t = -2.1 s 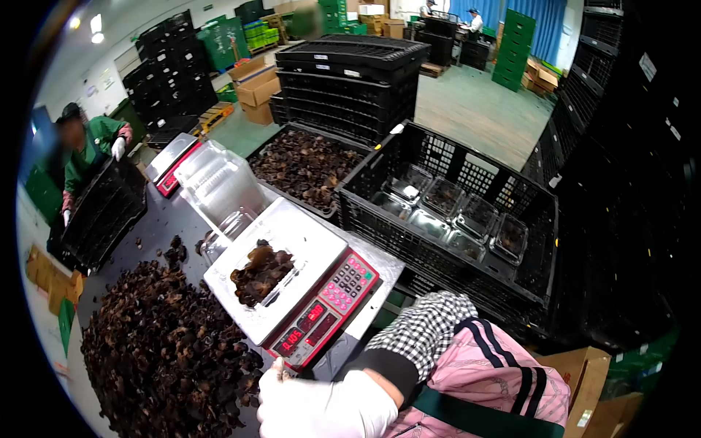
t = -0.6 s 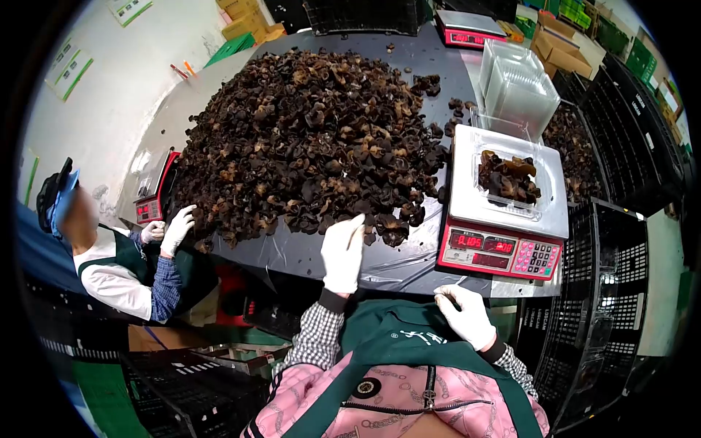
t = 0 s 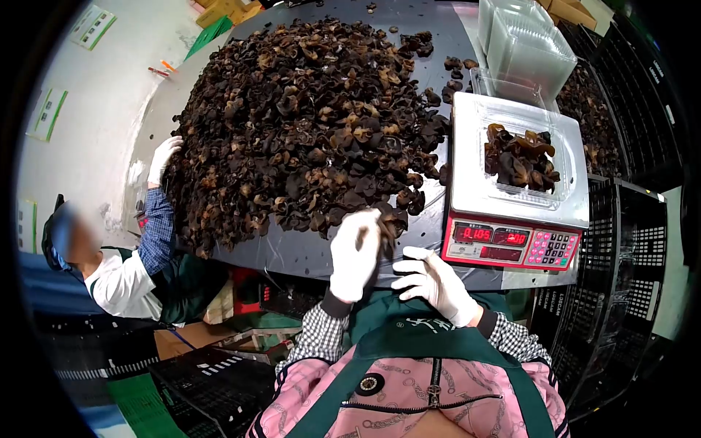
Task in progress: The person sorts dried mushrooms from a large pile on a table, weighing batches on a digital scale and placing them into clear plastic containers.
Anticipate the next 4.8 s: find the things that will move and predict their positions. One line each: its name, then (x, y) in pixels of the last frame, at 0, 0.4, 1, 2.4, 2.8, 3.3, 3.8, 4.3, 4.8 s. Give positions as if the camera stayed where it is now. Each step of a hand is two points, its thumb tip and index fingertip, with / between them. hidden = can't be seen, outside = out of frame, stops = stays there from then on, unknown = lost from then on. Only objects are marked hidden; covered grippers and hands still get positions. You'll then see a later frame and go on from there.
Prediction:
handful of dark mushrooms: (386, 224) (421, 272) (419, 275) (418, 277) (419, 277) (428, 272) (434, 289) (478, 280) (541, 161)
left hand: (374, 228)/(374, 216) (384, 215)/(385, 200) (397, 261)/(399, 253) (404, 260)/(399, 251) (403, 242)/(400, 216) (410, 263)/(415, 249) (401, 204)/(413, 183) (416, 198)/(423, 188) (527, 161)/(531, 131)
right hand: (429, 253)/(405, 253) (440, 248)/(411, 247) (444, 247)/(413, 247) (416, 256)/(403, 265) (412, 273)/(405, 251) (415, 270)/(412, 263) (436, 285)/(429, 283) (464, 283)/(466, 268) (548, 170)/(548, 148)

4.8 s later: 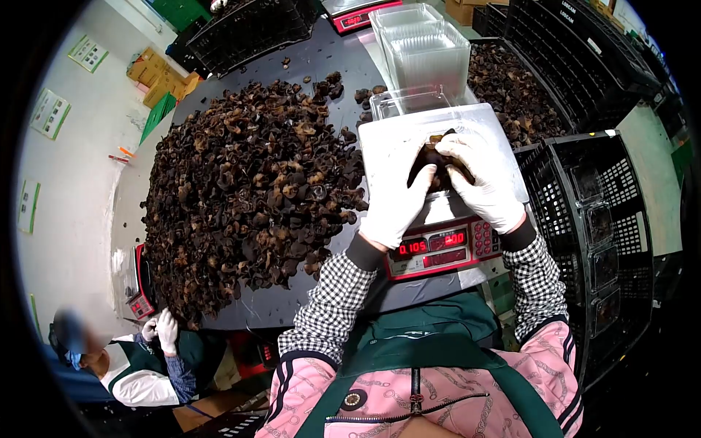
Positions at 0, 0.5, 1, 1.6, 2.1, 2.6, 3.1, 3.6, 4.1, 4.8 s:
handful of dark mushrooms: hidden hidden (365, 286) (368, 302) (378, 309) (382, 314) (374, 306) (380, 314) (426, 269) (423, 153)
left hand: (426, 168)/(421, 138) (278, 237)/(277, 226) (353, 289)/(354, 279) (345, 280)/(346, 265) (301, 268)/(295, 255) (353, 264)/(346, 246) (337, 284)/(335, 275) (317, 285)/(314, 271) (351, 242)/(347, 219) (369, 160)/(381, 135)
right hand: (452, 167)/(441, 147) (495, 140)/(486, 121) (371, 273)/(352, 285) (368, 300)/(358, 295) (371, 291)/(361, 296) (372, 304)/(360, 292) (378, 308)/(357, 294) (374, 306)/(364, 305) (421, 267)/(408, 253) (446, 125)/(437, 110)

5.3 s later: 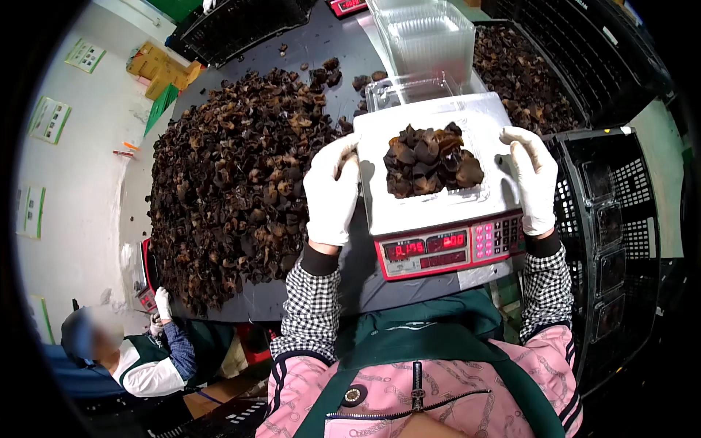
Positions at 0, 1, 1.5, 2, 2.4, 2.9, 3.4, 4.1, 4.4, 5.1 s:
large dark mushroom piece: hidden hidden hidden hidden (367, 200) (367, 200) (367, 200) (359, 223) (449, 139) hidden
left hand: (349, 158)/(352, 138) (347, 219)/(349, 203) (354, 200)/(349, 188) (336, 242)/(341, 232) (352, 240)/(344, 225) (350, 229)/(348, 217) (331, 214)/(334, 205) (354, 224)/(353, 203) (446, 135)/(439, 112) (322, 152)/(319, 133)
right hand: (513, 145)/(506, 129) (527, 199)/(521, 184) (519, 209)/(513, 196) (439, 254)/(427, 240) (418, 279)/(408, 268) (405, 287)/(394, 278) (406, 286)/(396, 278) (407, 282)/(395, 272) (420, 285)/(410, 275) (451, 275)/(441, 266)

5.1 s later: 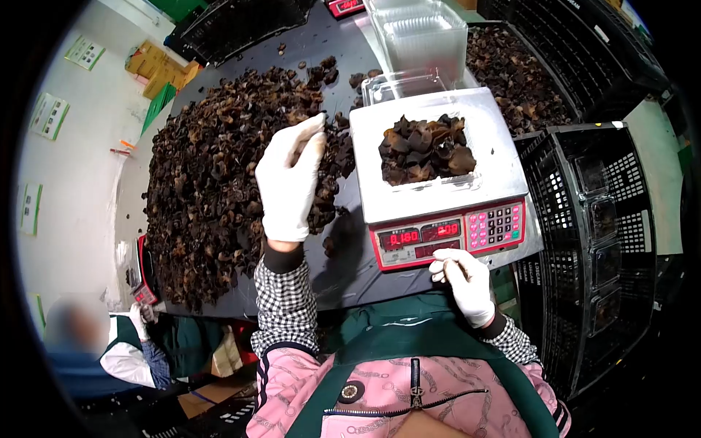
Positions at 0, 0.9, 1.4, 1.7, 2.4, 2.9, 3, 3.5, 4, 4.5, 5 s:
small brown mushroom piece: hidden (348, 225) (347, 231) (347, 231) (334, 268) hidden hidden hidden hidden hidden hidden
left hand: (320, 138)/(317, 120) (351, 236)/(343, 219) (315, 262)/(311, 252) (333, 246)/(332, 237) (335, 270)/(335, 262) (292, 302)/(290, 290) (311, 256)/(313, 243) (313, 293)/(316, 285) (295, 301)/(293, 298) (317, 185)/(327, 169) (379, 182)/(373, 162)
right hand: (446, 263)/(436, 254) (432, 272)/(422, 264) (419, 275)/(408, 268) (431, 277)/(421, 270) (431, 277)/(421, 269) (424, 277)/(413, 271) (425, 278)/(415, 270) (495, 210)/(484, 201) (437, 86)/(447, 68) (478, 129)/(468, 119) (476, 170)/(472, 153)

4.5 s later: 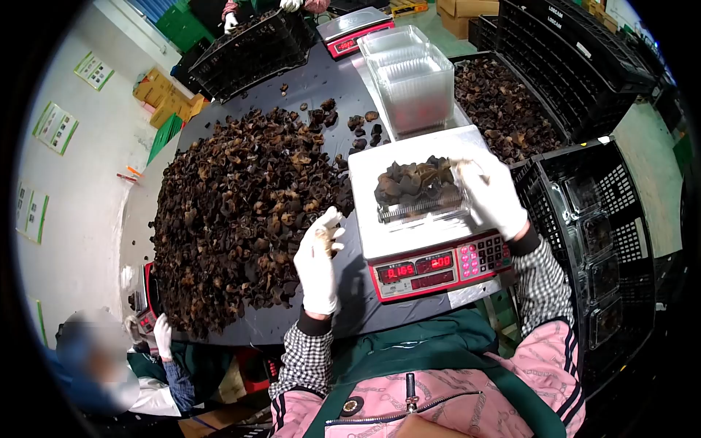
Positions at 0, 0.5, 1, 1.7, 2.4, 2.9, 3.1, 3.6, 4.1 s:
clear plastic clamshell container of mushrooms: (417, 188) (409, 192) (463, 194) (600, 344) (589, 342) stops
left hand: (320, 226)/(329, 211) (375, 222)/(370, 203) (428, 243)/(418, 202) (492, 261)/(486, 222) (431, 259)/(425, 230) (370, 275)/(368, 257) (384, 284)/(379, 268) (393, 276)/(400, 271) (380, 276)/(387, 272)
right hand: (462, 169)/(453, 160) (463, 206)/(460, 190) (530, 236)/(522, 218) (608, 332)/(615, 324) (611, 307)/(616, 307) (652, 254)/(654, 249) (651, 264)/(652, 260) (585, 301)/(587, 315) (581, 309)/(589, 308)

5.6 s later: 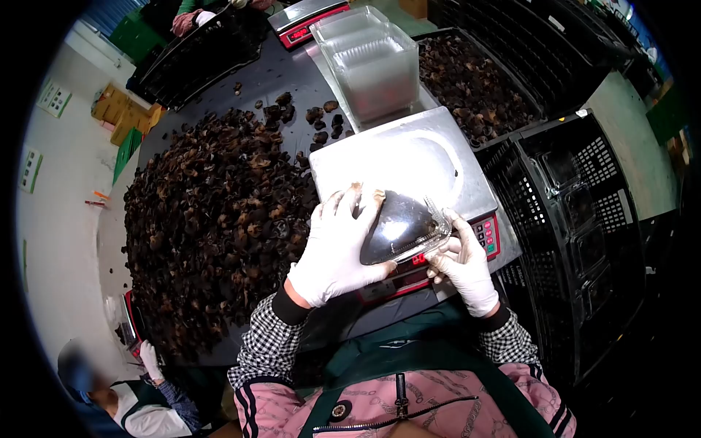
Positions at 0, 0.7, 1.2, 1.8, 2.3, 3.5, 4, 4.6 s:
clear plastic clamshell container of mushrooms: (396, 228) (396, 225) (398, 223) (387, 230) (409, 228) (381, 223) stops
olive-brown mushroom piece: hidden hidden hidden hidden (413, 206) (434, 235) (440, 248) (433, 251)
left hand: (386, 265)/(376, 192) (388, 262)/(385, 195) (387, 257)/(385, 199) (354, 205)/(371, 171) (404, 207)/(405, 197) (428, 241)/(434, 226) (433, 257)/(438, 243) (425, 254)/(432, 242)
right hand: (429, 256)/(447, 212) (419, 247)/(429, 211) (409, 248)/(425, 218) (424, 254)/(439, 209) (416, 246)/(431, 209) (442, 242)/(437, 217) (446, 254)/(440, 231) (442, 257)/(438, 237)

